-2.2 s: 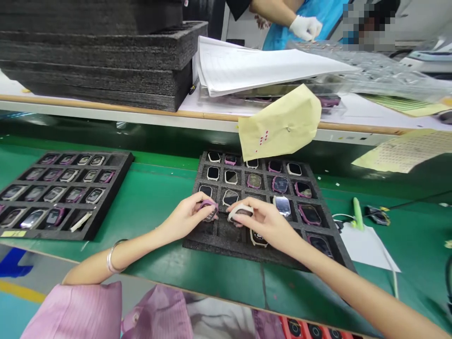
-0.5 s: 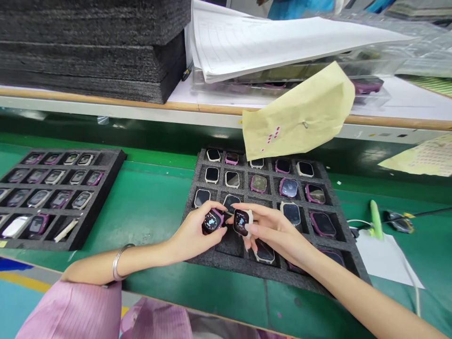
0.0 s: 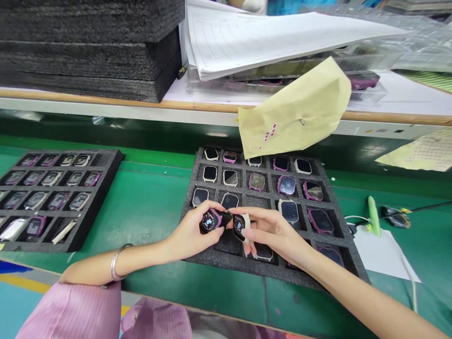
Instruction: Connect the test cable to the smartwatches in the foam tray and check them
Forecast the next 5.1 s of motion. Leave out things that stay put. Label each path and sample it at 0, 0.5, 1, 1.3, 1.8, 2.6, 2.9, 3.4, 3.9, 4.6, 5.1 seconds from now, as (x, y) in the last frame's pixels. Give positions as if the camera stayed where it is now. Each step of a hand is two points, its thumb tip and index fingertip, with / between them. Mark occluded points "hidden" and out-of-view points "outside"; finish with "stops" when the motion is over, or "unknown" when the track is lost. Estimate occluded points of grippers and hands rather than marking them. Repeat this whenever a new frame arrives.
silver smartwatch: (241, 227) (243, 228) (244, 228) (244, 230) (243, 231) (250, 229) (248, 221) (247, 225) (243, 226) (244, 236) (244, 235)
left hand: (220, 228)/(224, 214) (219, 230)/(226, 215) (220, 230)/(225, 215) (218, 230)/(224, 216) (218, 231)/(224, 218) (226, 236)/(225, 206) (218, 226)/(225, 204) (217, 225)/(225, 207) (219, 229)/(217, 217) (215, 236)/(218, 224) (215, 236)/(218, 223)
right hand: (242, 230)/(229, 209) (244, 231)/(230, 211) (245, 231)/(231, 210) (244, 234)/(229, 212) (243, 236)/(228, 215) (258, 231)/(236, 208) (253, 218)/(236, 199) (248, 225)/(234, 201) (248, 230)/(234, 210) (246, 247)/(233, 219) (247, 246)/(233, 218)

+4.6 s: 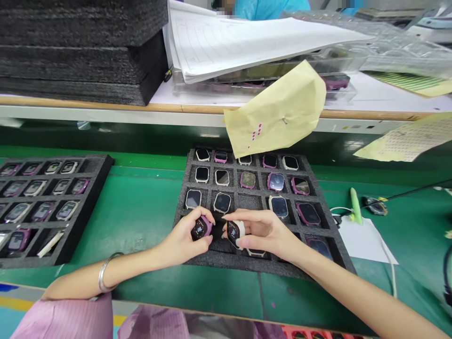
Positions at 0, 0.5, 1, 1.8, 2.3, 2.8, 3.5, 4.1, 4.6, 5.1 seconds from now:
purple smartwatch: (201, 228) (200, 226) (200, 227) (200, 228) (199, 227) (208, 219) (210, 225) (204, 216) (201, 220) (201, 226)
silver smartwatch: (235, 233) (236, 232) (236, 233) (238, 231) (240, 231) (238, 218) (241, 222) (238, 222) (236, 221) (237, 231)
left hand: (208, 235)/(211, 223) (208, 235)/(211, 222) (208, 235)/(211, 222) (207, 236)/(212, 223) (208, 236)/(212, 223) (212, 228)/(216, 204) (210, 226)/(218, 212) (215, 230)/(214, 212) (214, 230)/(214, 212) (208, 236)/(213, 221)
right hand: (237, 243)/(224, 217) (238, 242)/(224, 216) (238, 243)/(225, 217) (238, 239)/(225, 216) (240, 240)/(227, 217) (244, 218)/(228, 199) (240, 219)/(230, 206) unknown

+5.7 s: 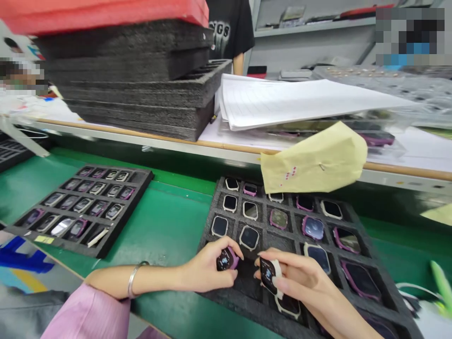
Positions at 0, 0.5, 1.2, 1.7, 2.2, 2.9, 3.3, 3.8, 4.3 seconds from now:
silver smartwatch: (270, 276) (274, 278) (280, 281) (270, 264) (269, 266) (266, 268) (273, 275) (269, 269) (271, 272)
left hand: (233, 273)/(239, 257) (234, 277)/(241, 257) (235, 275)/(240, 257) (238, 258)/(243, 240) (232, 257)/(243, 244) (234, 269)/(236, 255) (240, 269)/(240, 256) (240, 271)/(240, 257) (237, 274)/(239, 261)

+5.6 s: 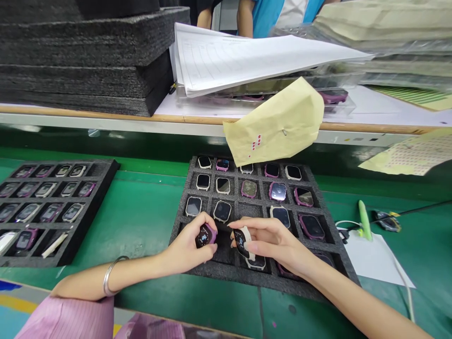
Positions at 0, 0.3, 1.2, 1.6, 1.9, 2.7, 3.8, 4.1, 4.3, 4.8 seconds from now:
silver smartwatch: (243, 242) (243, 242) (242, 231) (242, 233) (237, 231) (239, 239) stops
left hand: (214, 245)/(213, 234) (215, 243)/(212, 232) (212, 229)/(222, 219) (215, 234)/(222, 222) (218, 244)/(214, 229) (215, 247)/(213, 233) stops
right hand: (245, 244)/(230, 224) (246, 245)/(231, 224) (243, 230)/(232, 214) (242, 231)/(231, 213) (244, 230)/(231, 206) (241, 246)/(228, 222) (244, 249)/(231, 228) stops

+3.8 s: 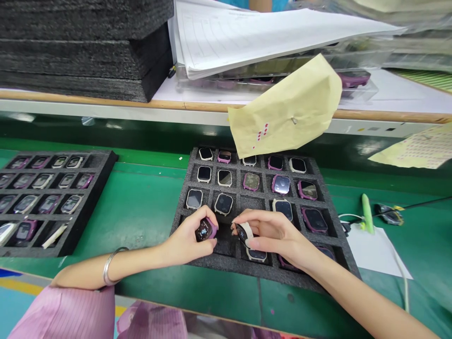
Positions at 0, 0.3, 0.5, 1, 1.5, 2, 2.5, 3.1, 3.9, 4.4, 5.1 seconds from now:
purple smartwatch: (206, 229) (206, 228) (205, 228) (205, 229) (206, 231) (207, 231) (208, 228) (212, 224) (210, 221) (196, 223) (188, 228)
silver smartwatch: (244, 234) (244, 233) (243, 233) (243, 234) (243, 234) (242, 235) (241, 230) (245, 226) (242, 227) (221, 236) (222, 237)
left hand: (213, 240)/(213, 228) (216, 238)/(213, 226) (214, 239)/(213, 227) (215, 239)/(213, 227) (214, 241)/(214, 230) (216, 241)/(216, 229) (222, 241)/(218, 221) (212, 225)/(223, 213) (210, 225)/(219, 209) (199, 222)/(205, 210) (186, 241)/(201, 219)
right hand: (247, 243)/(235, 221) (246, 241)/(235, 220) (246, 242)/(234, 220) (246, 243)/(234, 222) (245, 243)/(233, 223) (243, 245)/(232, 224) (245, 233)/(233, 215) (248, 222)/(233, 205) (240, 248)/(228, 203) (232, 242)/(223, 223) (251, 249)/(249, 231)

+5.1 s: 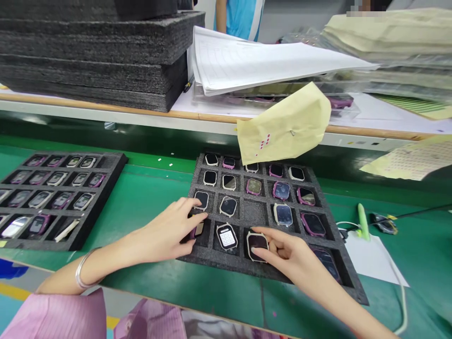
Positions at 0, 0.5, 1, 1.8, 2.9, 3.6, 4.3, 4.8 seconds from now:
silver smartwatch: (258, 247) (280, 238) (254, 208) (254, 208) (259, 214) (263, 215) stops
silver smartwatch: (201, 199) (203, 197) (209, 191) (216, 204) (216, 210) (213, 208) stops
left hand: (194, 238)/(209, 218) (206, 198)/(205, 198) (220, 186)/(215, 188) (225, 209)/(230, 187) (223, 214)/(232, 196) (222, 212)/(229, 196) (220, 212)/(229, 196) (224, 216)/(228, 190)
right hand: (254, 248)/(252, 232) (274, 222)/(268, 223) (261, 206)/(252, 193) (260, 211)/(245, 192) (261, 220)/(247, 201) (268, 221)/(253, 201) (269, 220)/(255, 200) (265, 217)/(250, 199)

